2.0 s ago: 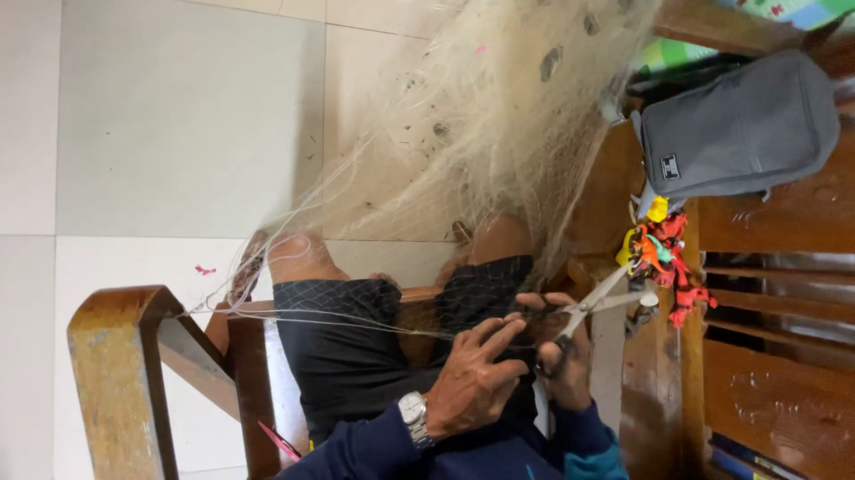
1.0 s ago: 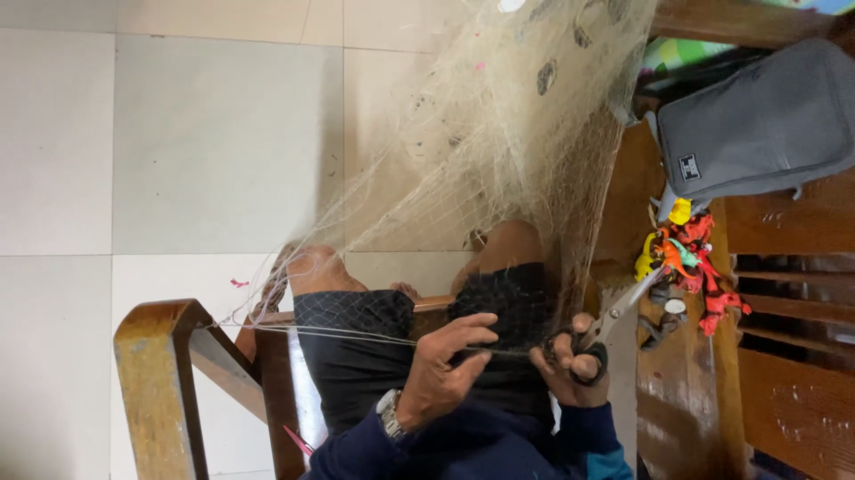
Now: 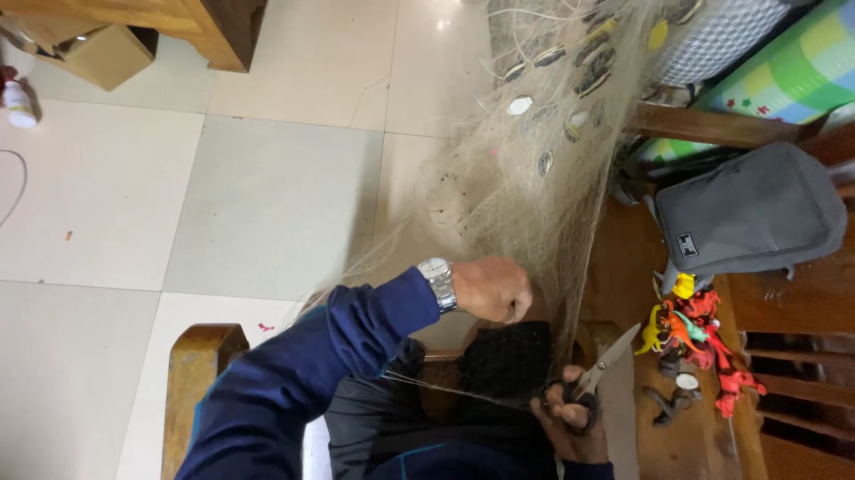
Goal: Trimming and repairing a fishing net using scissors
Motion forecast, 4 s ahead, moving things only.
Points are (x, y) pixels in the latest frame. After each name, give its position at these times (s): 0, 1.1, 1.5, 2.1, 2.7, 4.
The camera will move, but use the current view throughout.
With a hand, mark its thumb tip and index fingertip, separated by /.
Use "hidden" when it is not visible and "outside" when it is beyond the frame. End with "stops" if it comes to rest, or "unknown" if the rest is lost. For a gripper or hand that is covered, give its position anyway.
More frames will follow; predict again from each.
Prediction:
black-handled metal scissors: (590, 377) (590, 367) (592, 370) (587, 360) (575, 410) (512, 394)
translucent fishing net: (528, 203) (518, 209) (513, 211) (499, 210) stops
left hand: (504, 310)/(509, 323) (496, 300)/(490, 300) (514, 295)/(510, 308) (475, 332)/(476, 343) (486, 327)/(487, 340) (488, 331)/(486, 345)
right hand: (563, 401)/(566, 375) (553, 397)/(561, 372) (554, 396)/(565, 370) (548, 383)/(562, 359) (561, 449)/(553, 416) (511, 441)/(500, 420)

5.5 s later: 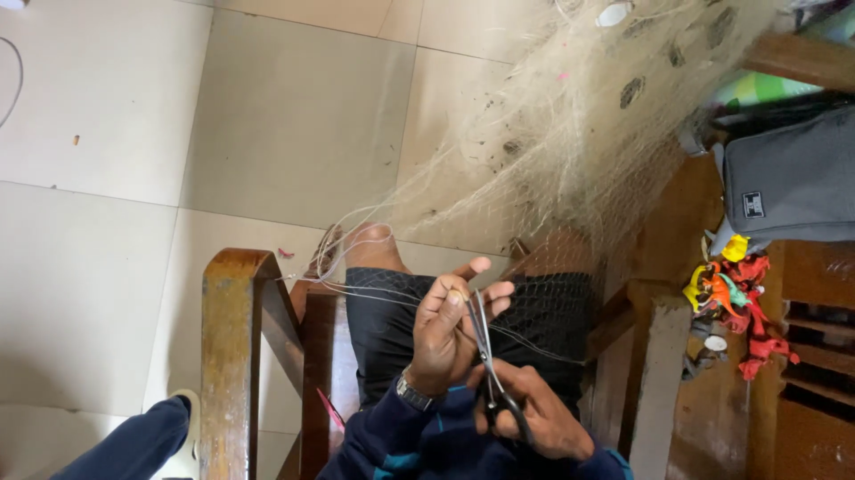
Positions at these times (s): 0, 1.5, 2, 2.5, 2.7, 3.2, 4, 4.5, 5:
black-handled metal scissors: (488, 364) (473, 338) (636, 363) (671, 367) (667, 364) (665, 367) (606, 305) (658, 347) (674, 352)
translucent fishing net: (561, 163) (558, 161) (578, 147) (612, 144) (602, 141) (594, 135) (586, 146) (598, 148) (587, 150)
left hand: (458, 296)/(467, 302) (449, 291)/(459, 295) (474, 285)/(481, 290) (484, 264)/(488, 274) (474, 256)/(476, 269) (490, 269)/(495, 277) (493, 306)/(497, 315) (464, 288)/(471, 296) (301, 217)/(290, 210)
right hand: (501, 416)/(468, 391) (464, 391)/(465, 364) (594, 392)/(605, 359) (651, 405)/(680, 373) (650, 406)/(691, 375) (646, 407)/(677, 381) (567, 343)/(583, 287) (616, 383)/(624, 327) (633, 388)/(637, 332)

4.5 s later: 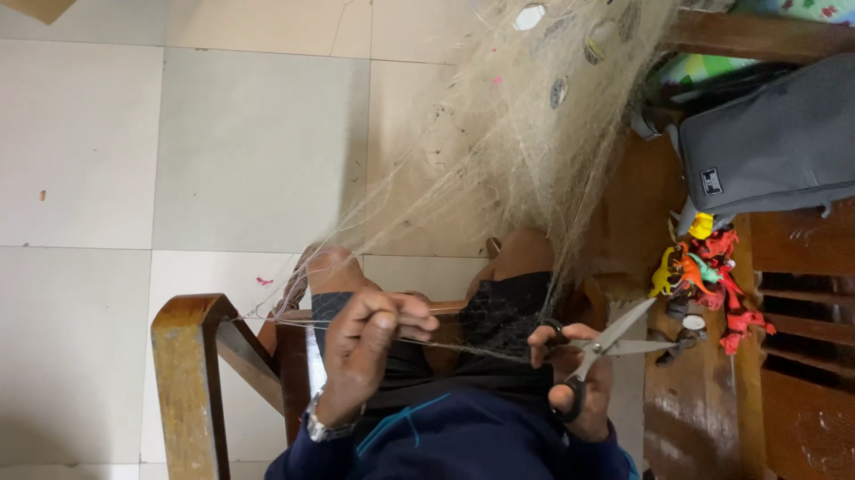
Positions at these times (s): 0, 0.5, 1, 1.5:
black-handled metal scissors: (596, 348) (613, 351) (611, 360) (614, 359)
left hand: (384, 316)/(395, 321) (226, 259)/(214, 254) (525, 300)/(516, 296) (539, 289)/(536, 300)
right hand: (556, 389)/(564, 329) (574, 392)/(580, 332) (570, 403)/(584, 339) (570, 404)/(582, 340)

